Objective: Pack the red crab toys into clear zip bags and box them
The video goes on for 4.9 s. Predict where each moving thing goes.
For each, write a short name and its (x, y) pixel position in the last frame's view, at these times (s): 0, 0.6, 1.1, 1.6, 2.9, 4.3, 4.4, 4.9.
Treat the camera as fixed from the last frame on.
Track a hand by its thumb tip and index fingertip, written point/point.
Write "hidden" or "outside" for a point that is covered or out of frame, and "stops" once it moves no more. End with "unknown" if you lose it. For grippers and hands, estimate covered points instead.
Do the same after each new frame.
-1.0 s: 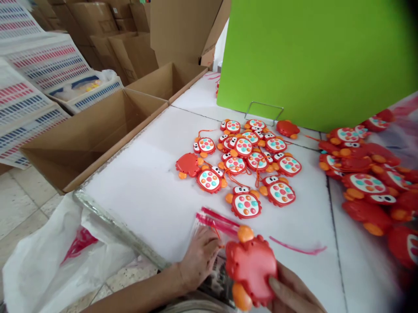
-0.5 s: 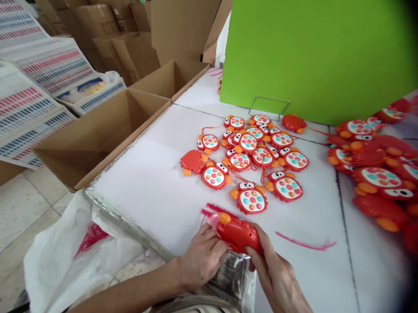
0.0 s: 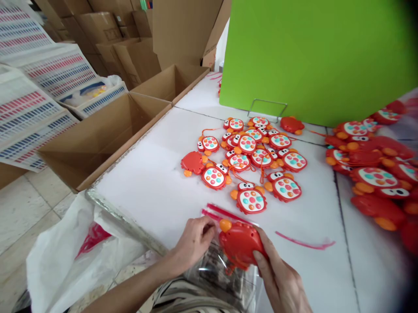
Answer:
red crab toy: (242, 243) (234, 284) (231, 281) (229, 272) (228, 273) (90, 119) (101, 130) hidden
red crab toy: (251, 199) (251, 199) (251, 199) (251, 199) (251, 199) (249, 194) (258, 190) (259, 222)
clear zip bag: (221, 268) (234, 270) (231, 272) (229, 264) (229, 265) (94, 120) (102, 131) hidden
pink seal strip: hidden (239, 232) (230, 224) hidden hidden (301, 248) stops
left hand: (216, 227)/(220, 232) (227, 228)/(224, 235) (229, 234)/(229, 244) (221, 229)/(220, 232) (218, 230)/(217, 233) (192, 200)/(192, 194) (226, 236)/(224, 235) (231, 243)/(230, 242)
right hand: (259, 253)/(256, 227) (250, 251)/(247, 265) (231, 229)/(225, 229) (299, 262)/(299, 264) unknown

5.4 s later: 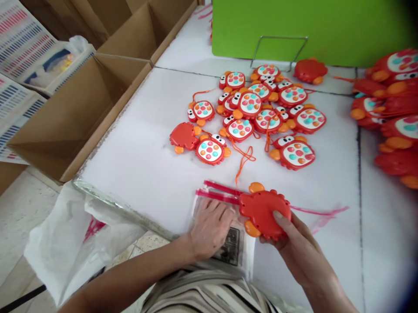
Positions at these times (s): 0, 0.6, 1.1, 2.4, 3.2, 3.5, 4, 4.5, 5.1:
red crab toy: (265, 213) (273, 245) (242, 211) (230, 250) (230, 251) (227, 248) stops
clear zip bag: (229, 237) (227, 242) (228, 245) (231, 242) (228, 245) stops
pink seal strip: hidden hidden hidden (234, 209) (231, 212) (232, 190) (232, 190) (232, 190) (241, 191)
left hand: (229, 219)/(230, 220) (229, 225)/(233, 224) (238, 234)/(237, 232) (229, 203)/(226, 208) (225, 209)/(231, 216) (217, 205)/(220, 211) (219, 210)/(220, 210) stops
right hand: (271, 209)/(265, 201) (289, 259)/(270, 233) (250, 226)/(251, 198) (244, 223)/(243, 232) (249, 206)/(247, 208) unknown

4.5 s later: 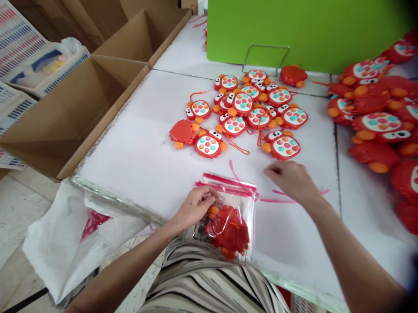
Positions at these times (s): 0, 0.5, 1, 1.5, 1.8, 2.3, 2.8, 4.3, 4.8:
red crab toy: (228, 230) (228, 230) (228, 228) (231, 231) (229, 230) (231, 233) (64, 65) hidden hidden
red crab toy: (285, 146) (285, 146) (285, 146) (285, 146) (285, 146) (285, 146) (283, 146) (256, 199) (240, 199)
clear zip bag: (228, 224) (229, 225) (229, 223) (231, 226) (229, 226) (231, 233) (60, 61) hidden hidden
pink seal strip: (233, 170) (239, 174) (274, 196) (323, 226) stops
left hand: (217, 197)/(219, 199) (219, 197)/(218, 198) (218, 197)/(218, 199) (221, 196)/(218, 199) (217, 195)/(216, 198) (212, 202)/(209, 209) (185, 179)/(190, 168) (227, 207)/(229, 210) (212, 195)/(214, 192)
right hand: (267, 172)/(267, 177) (238, 166)/(230, 166) unknown

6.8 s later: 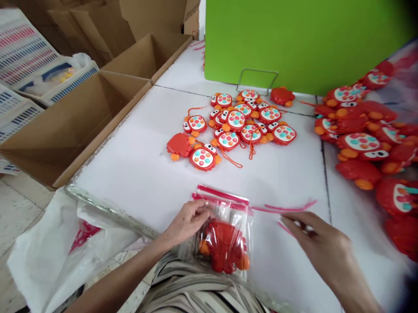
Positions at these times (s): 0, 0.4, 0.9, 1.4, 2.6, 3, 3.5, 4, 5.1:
red crab toy: (223, 245) (223, 246) (226, 246) (224, 245) (20, 88) hidden hidden hidden hidden
red crab toy: (203, 157) (203, 157) (203, 157) (203, 157) (203, 157) (215, 160) (256, 226) (255, 231) (223, 251)
clear zip bag: (223, 238) (224, 240) (226, 241) (224, 240) outside hidden hidden hidden hidden
clear zip bag: hidden hidden hidden hidden (213, 239) (222, 236) (222, 241) stops
pink seal strip: (222, 203) (215, 201) (292, 222) (310, 225) stops
left hand: (211, 213)/(215, 211) (209, 212)/(216, 208) (212, 211)/(214, 210) (213, 212)/(214, 211) (84, 177)/(82, 169) (217, 225)/(221, 216) (215, 225)/(222, 209) (223, 228)/(223, 229) (208, 210)/(210, 215)
right hand: (284, 222)/(283, 219) (211, 189)/(209, 194) (320, 227)/(321, 227) (273, 229)/(269, 222) (218, 179)/(209, 164) (216, 167)/(210, 151) (268, 213)/(259, 205) (271, 229)/(255, 212) (239, 233)/(230, 234)

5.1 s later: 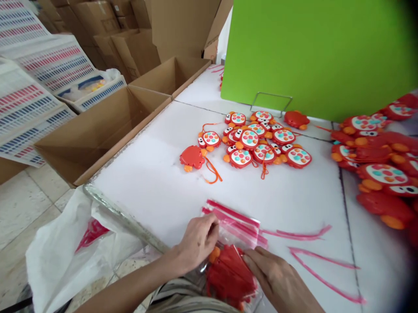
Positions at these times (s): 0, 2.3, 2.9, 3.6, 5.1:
red crab toy: (231, 275) (232, 270) (209, 230) hidden hidden
red crab toy: (193, 156) (193, 156) (193, 156) (224, 166) (266, 212)
clear zip bag: (231, 265) (230, 262) (207, 229) hidden hidden
clear zip bag: hidden hidden (223, 259) (223, 259) (235, 246)
pink seal strip: (240, 233) (334, 275) stops
left hand: (218, 227)/(219, 232) (220, 225)/(220, 229) (184, 207)/(179, 207) (220, 172)/(215, 153) (232, 244)/(239, 235)
right hand: (250, 257)/(239, 257) (260, 247)/(259, 248) (270, 260)/(264, 263) (268, 259)/(260, 258) (278, 207)/(270, 203)

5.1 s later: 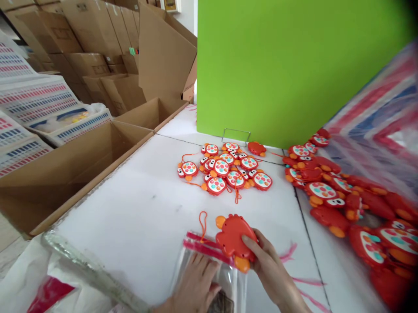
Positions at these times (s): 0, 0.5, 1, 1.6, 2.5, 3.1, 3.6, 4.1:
red crab toy: (236, 238) (242, 247) (247, 257) (220, 257) outside outside (213, 309) (212, 303)
clear zip bag: (216, 283) (208, 283) (215, 288) (212, 299) (216, 310) (210, 308) (213, 303) (214, 298)
pink seal strip: hidden hidden hidden hidden (220, 266) (208, 261) (245, 264) outside
left hand: (214, 281)/(220, 268) (208, 272)/(215, 255) (213, 272)/(218, 280) (220, 290)/(221, 291) (209, 254)/(208, 262) (208, 266)/(213, 274) (201, 263)/(207, 269) (201, 262)/(201, 264)

